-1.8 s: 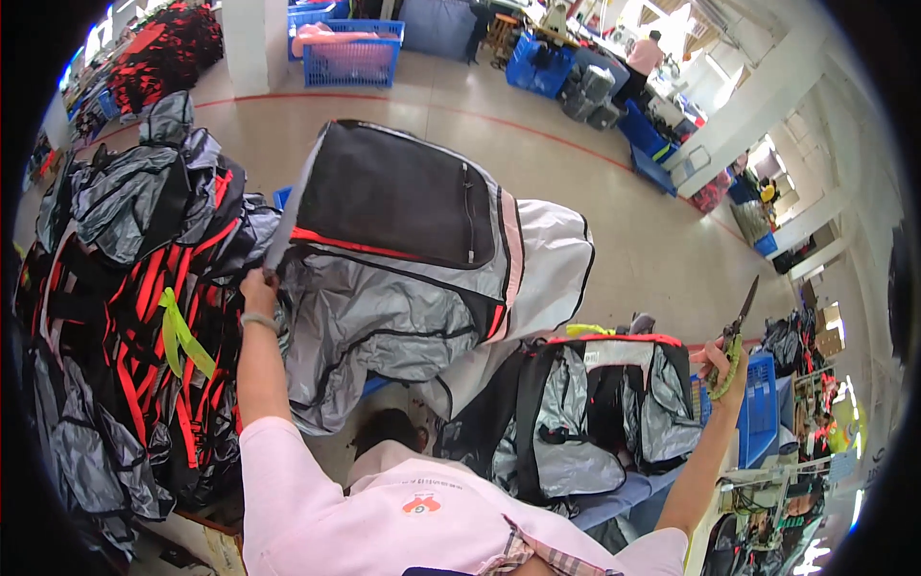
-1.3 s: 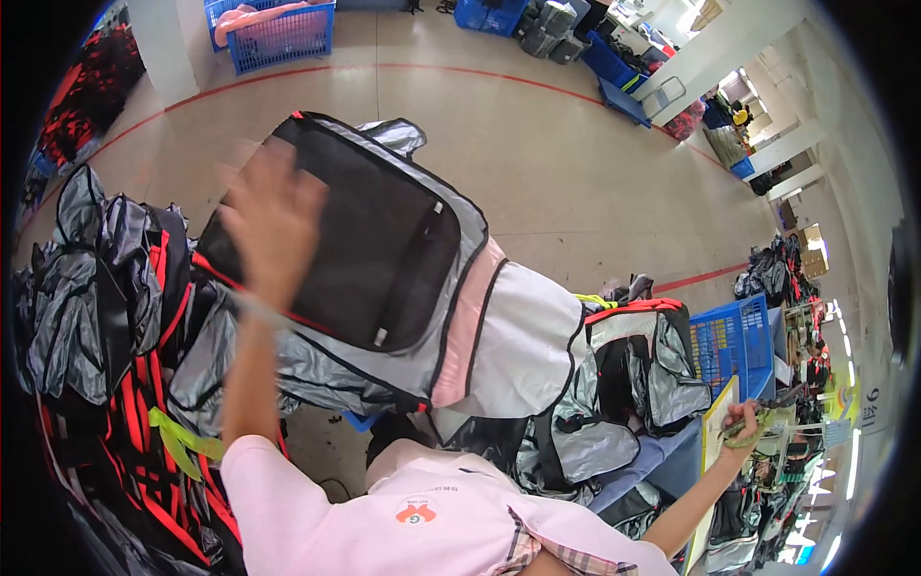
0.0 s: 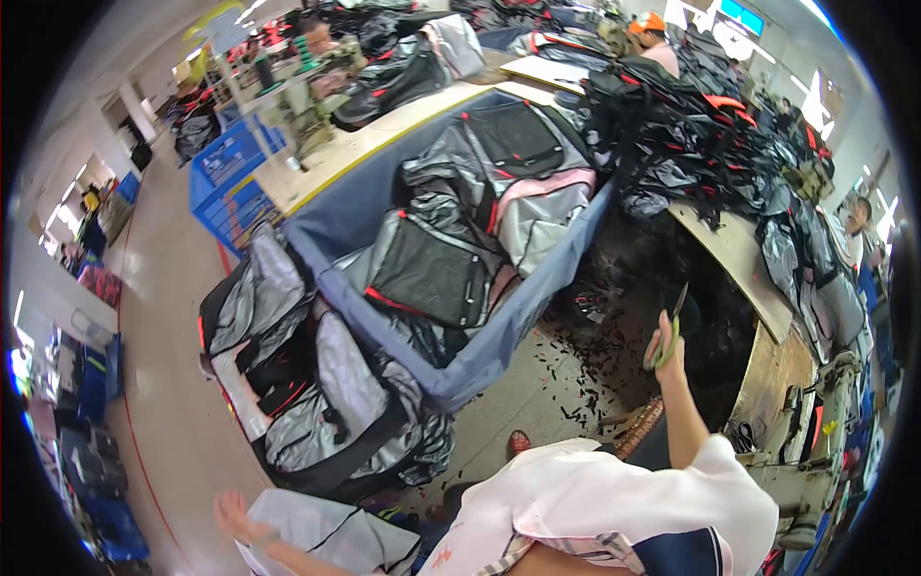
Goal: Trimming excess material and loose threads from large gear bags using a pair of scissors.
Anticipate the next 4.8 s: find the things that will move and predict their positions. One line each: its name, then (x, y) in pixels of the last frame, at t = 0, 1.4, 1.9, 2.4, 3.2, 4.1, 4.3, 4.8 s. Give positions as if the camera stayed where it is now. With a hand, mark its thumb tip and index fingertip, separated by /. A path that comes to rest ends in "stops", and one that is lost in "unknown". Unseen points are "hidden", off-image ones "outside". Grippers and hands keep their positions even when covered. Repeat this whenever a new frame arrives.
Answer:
scissors with green-wrapped handles: (671, 328) (611, 139) (480, 178) (606, 283) (639, 233) (617, 356) (621, 353) (624, 353)
black and silver gear bag: (424, 274) (473, 194) (462, 217) (525, 237) (568, 240) (535, 275) (540, 276) (547, 277)
left hand: (226, 507)/(221, 503) (559, 236)/(547, 247) (554, 283)/(545, 287) (589, 145)/(572, 120) (560, 129)/(543, 100) (500, 174)/(479, 154) (504, 175)/(482, 152) (513, 178)/(494, 157)
right hand: (661, 311)/(658, 334) (594, 144)/(597, 150) (490, 194)/(500, 183) (600, 281)/(611, 280) (641, 240)/(648, 235) (619, 366)/(624, 365) (623, 365)/(629, 365) (629, 363)/(635, 366)

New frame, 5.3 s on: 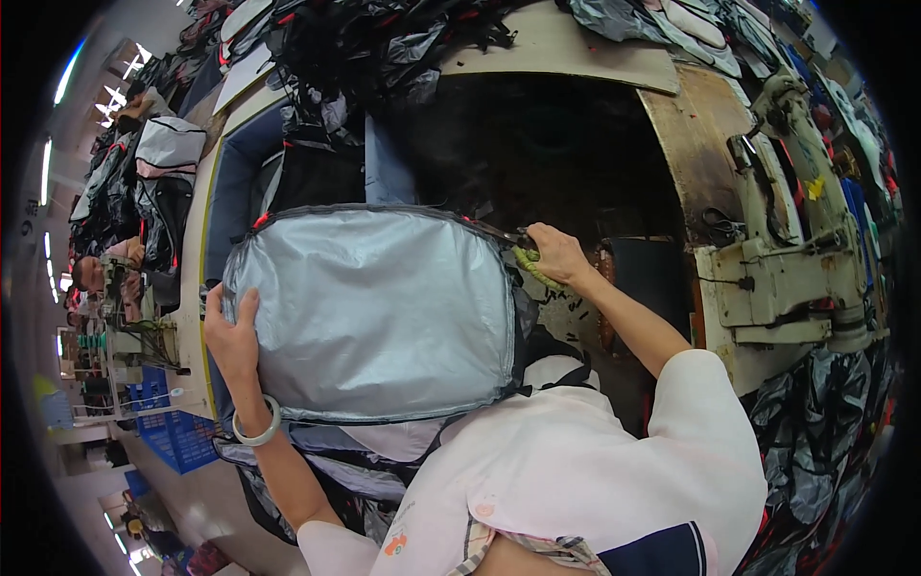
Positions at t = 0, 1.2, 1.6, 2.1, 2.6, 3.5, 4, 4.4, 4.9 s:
scissors with green-wrapped handles: (518, 245) (498, 214) (363, 173) (331, 189) (320, 186) (286, 214) (428, 114) (558, 59) (498, 115)
black and silver gear bag: (374, 314) (368, 294) (363, 286) (350, 289) (348, 289) (332, 297) (281, 415) (165, 293) (325, 204)
left hand: (250, 293)/(226, 286) (251, 268)/(233, 266) (264, 257)/(254, 256) (266, 264)/(256, 264) (261, 272)/(257, 273) (256, 292)/(251, 302) (131, 441)/(147, 460) (296, 221)/(285, 213) (527, 235)/(516, 221)
right hand: (529, 255)/(535, 238) (499, 220)/(505, 211) (375, 179)/(368, 159) (340, 194)/(341, 175) (328, 189)/(327, 174) (296, 206)/(291, 193) (420, 120)/(442, 109) (542, 64)/(561, 73) (470, 154)/(482, 135)

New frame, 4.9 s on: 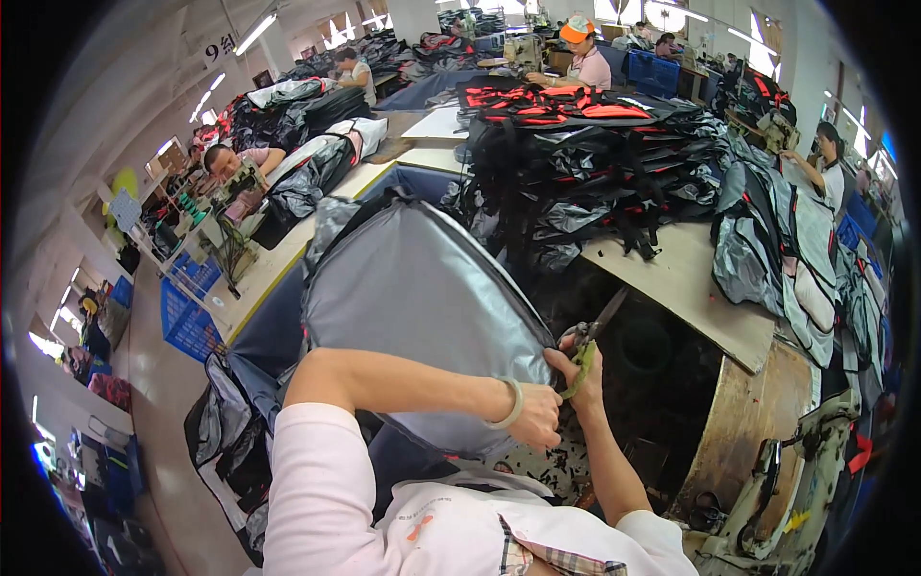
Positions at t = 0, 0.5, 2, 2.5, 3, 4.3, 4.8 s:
scissors with green-wrapped handles: (587, 340) (584, 326) (486, 233) (474, 229) (605, 349) (215, 574) (248, 526)
black and silver gear bag: (424, 317) (444, 342) (440, 323) (440, 330) (464, 346) hidden outside
left hand: (538, 442)/(538, 427) (378, 232)/(370, 231) (404, 248)/(407, 244) (411, 250)/(412, 247) (422, 252)/(398, 249) unknown
right hand: (547, 356)/(566, 347) (563, 335)/(579, 345) (504, 247)/(501, 222) (498, 235)/(492, 217) (578, 308)/(579, 310) (194, 567)/(198, 572) (234, 526)/(243, 525)

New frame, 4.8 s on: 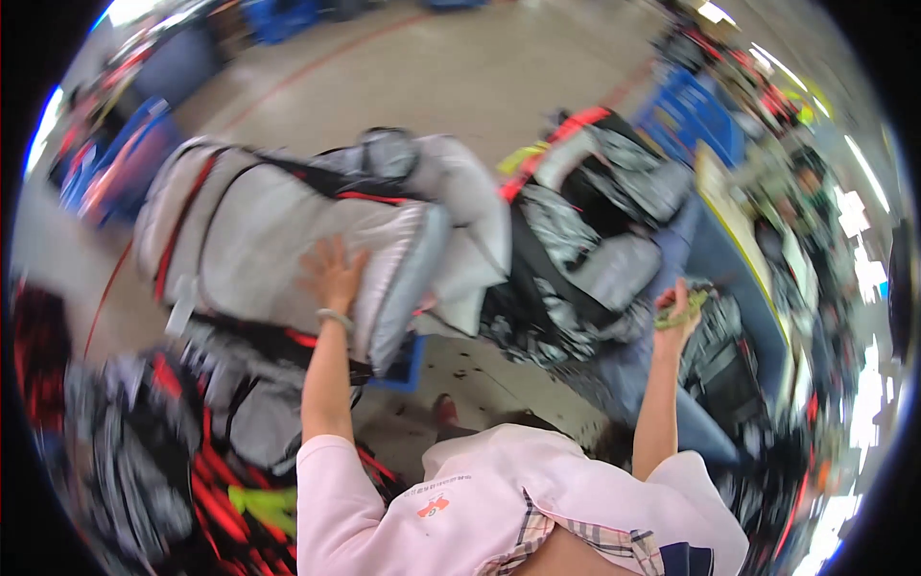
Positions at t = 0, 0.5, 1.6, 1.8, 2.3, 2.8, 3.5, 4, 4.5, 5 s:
scissors with green-wrapped handles: (685, 305) (726, 480) (660, 527) (649, 533) (728, 470) (745, 516) (687, 537) (623, 509) (631, 508) (635, 515)
black and silver gear bag: (295, 252) (316, 218) hidden hidden hidden hidden hidden hidden hidden hidden
black and silver gear bag: (719, 367) (719, 367) (716, 321) (730, 323) (846, 388) (802, 466) (749, 478) (725, 485) (735, 480) (736, 475)
left hand: (358, 264)/(329, 246) (364, 248)/(341, 233) (667, 292)/(662, 281) (677, 311)/(670, 301) (809, 348)/(804, 342) (795, 480)/(791, 476) (792, 472)/(803, 472) (774, 470)/(780, 477) (780, 453)/(787, 462) (782, 447)/(789, 455)
right hand: (677, 280)/(675, 289) (736, 458)/(724, 464) (623, 546)/(623, 550) (638, 528)/(647, 526) (732, 463)/(721, 465) (752, 500)/(742, 506) (697, 518)/(689, 526) (632, 502)/(616, 508) (638, 500)/(623, 509) (639, 507)/(628, 516)

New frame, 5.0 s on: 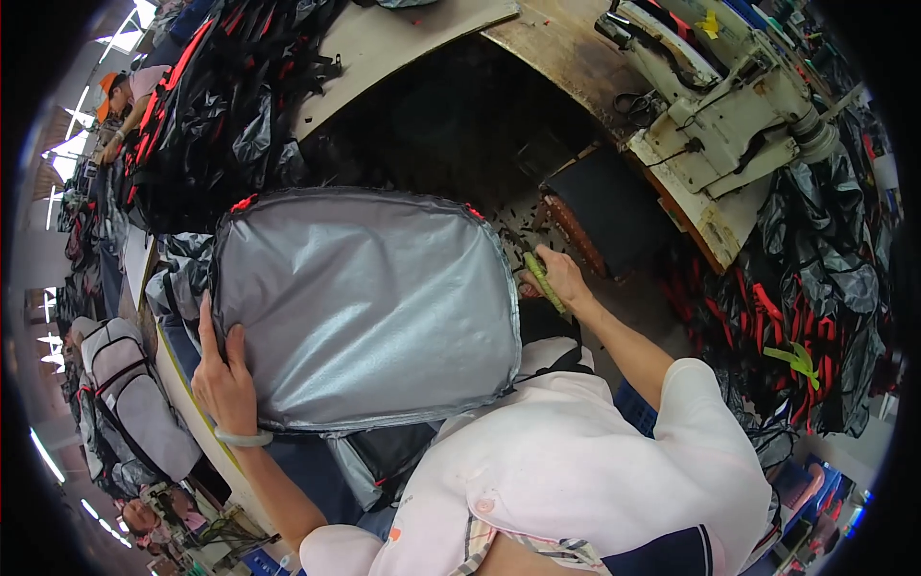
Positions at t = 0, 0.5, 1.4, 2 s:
scissors with green-wrapped handles: (530, 259) (505, 247) (357, 134) (332, 148)
black and silver gear bag: (367, 310) (356, 293) (324, 274) (329, 263)
left hand: (231, 329)/(206, 296) (222, 308)/(198, 275) (219, 264)/(208, 241) (252, 177)/(240, 170)
right hand: (526, 275)/(540, 263) (503, 249)/(521, 246) (368, 148)/(362, 117) (341, 152)/(344, 136)

